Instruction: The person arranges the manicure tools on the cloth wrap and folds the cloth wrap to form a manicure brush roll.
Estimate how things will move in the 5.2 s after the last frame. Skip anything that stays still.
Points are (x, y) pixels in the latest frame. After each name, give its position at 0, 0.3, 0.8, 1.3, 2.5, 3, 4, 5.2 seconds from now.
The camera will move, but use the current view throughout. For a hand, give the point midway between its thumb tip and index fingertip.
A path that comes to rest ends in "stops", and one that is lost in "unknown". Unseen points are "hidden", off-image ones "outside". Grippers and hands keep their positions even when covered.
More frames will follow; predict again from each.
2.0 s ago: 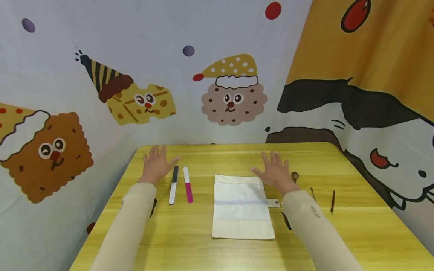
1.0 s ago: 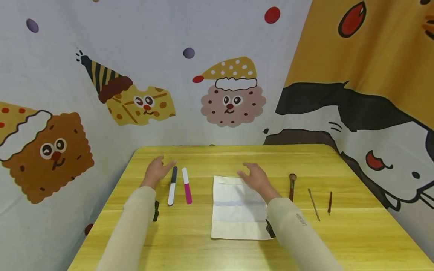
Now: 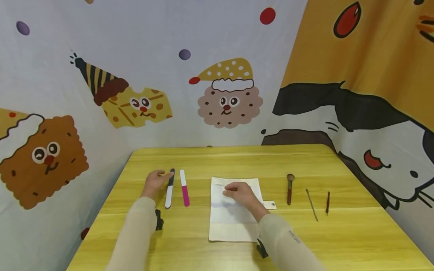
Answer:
black and white nail file: (170, 188) (170, 188) (170, 189) (170, 188) (186, 169) (210, 172) (217, 190) (216, 192)
left hand: (168, 173) (169, 176) (171, 179) (173, 181) (187, 161) (210, 165) (217, 183) (216, 171)
right hand: (225, 192) (223, 200) (224, 203) (223, 206) (223, 207) (224, 205) (223, 203) (222, 200)

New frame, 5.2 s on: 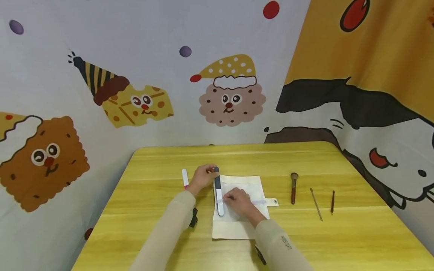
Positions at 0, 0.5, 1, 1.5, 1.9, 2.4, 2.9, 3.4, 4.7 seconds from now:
white cloth wrap: (240, 208) (240, 208) (239, 207) (239, 207) (239, 207) (237, 203) stops
left hand: (219, 170) (219, 180) (218, 179) (218, 178) (217, 178) (217, 178) (214, 175) (200, 168) (184, 171)
right hand: (225, 200) (225, 199) (227, 211) (225, 224) (225, 220) (221, 215) (219, 210) (230, 195) (232, 198)

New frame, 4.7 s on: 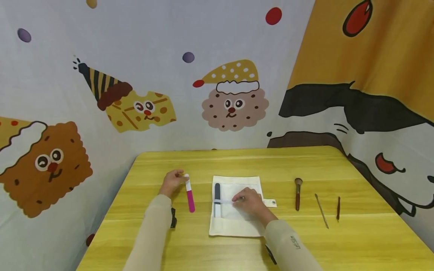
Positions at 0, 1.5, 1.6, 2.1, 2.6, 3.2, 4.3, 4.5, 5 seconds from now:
pink and white nail file: (189, 193) (180, 193) (185, 190) (213, 176) (225, 178) (228, 192) (231, 202) (232, 204) (232, 210)
left hand: (186, 176) (188, 173) (189, 169) (206, 157) (220, 161) (225, 175) (229, 185) (229, 184) (223, 179)
right hand: (235, 204) (235, 203) (235, 202) (236, 202) (236, 202) (235, 202) (235, 201) (236, 202) (240, 191)

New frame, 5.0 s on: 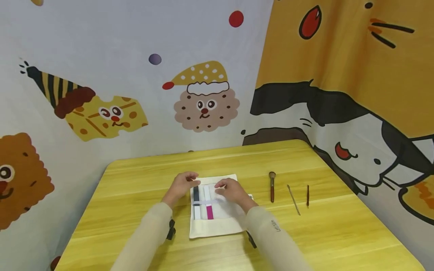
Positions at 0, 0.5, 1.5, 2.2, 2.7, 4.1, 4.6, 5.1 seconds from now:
brush with red-brown handle: (272, 187) (272, 187) (272, 187) (269, 186) (243, 176) (216, 190) (216, 197) (215, 203)
left hand: (200, 180) (209, 186) (216, 200) (216, 204) stops
right hand: (217, 190) (253, 170) (274, 172) (272, 172) (248, 162) (218, 177) (218, 183) (217, 191)

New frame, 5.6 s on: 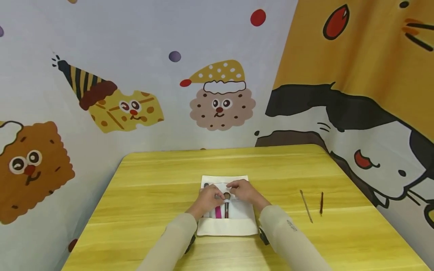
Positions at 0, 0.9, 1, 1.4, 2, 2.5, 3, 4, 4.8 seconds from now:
thin metal cuticle pusher: (307, 206) (307, 206) (307, 206) (307, 206) (308, 211) (304, 206) (299, 202) (247, 181) (237, 186)
left hand: (225, 202) (234, 202) stops
right hand: (230, 190) (286, 177) (293, 178) (308, 188) (305, 192) (305, 192) (298, 185) (253, 165) (241, 171)

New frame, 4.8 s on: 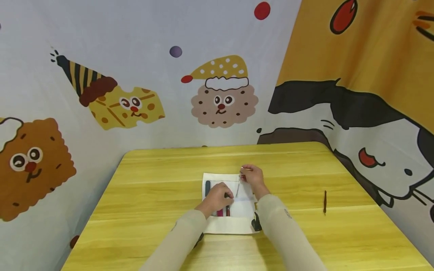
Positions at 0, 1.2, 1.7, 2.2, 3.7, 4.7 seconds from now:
thin metal cuticle pusher: (239, 184) (235, 194) (236, 199) (236, 204) (237, 208) (237, 208)
right hand: (243, 169) (236, 180) (236, 186) (237, 193) (329, 184) (329, 193)

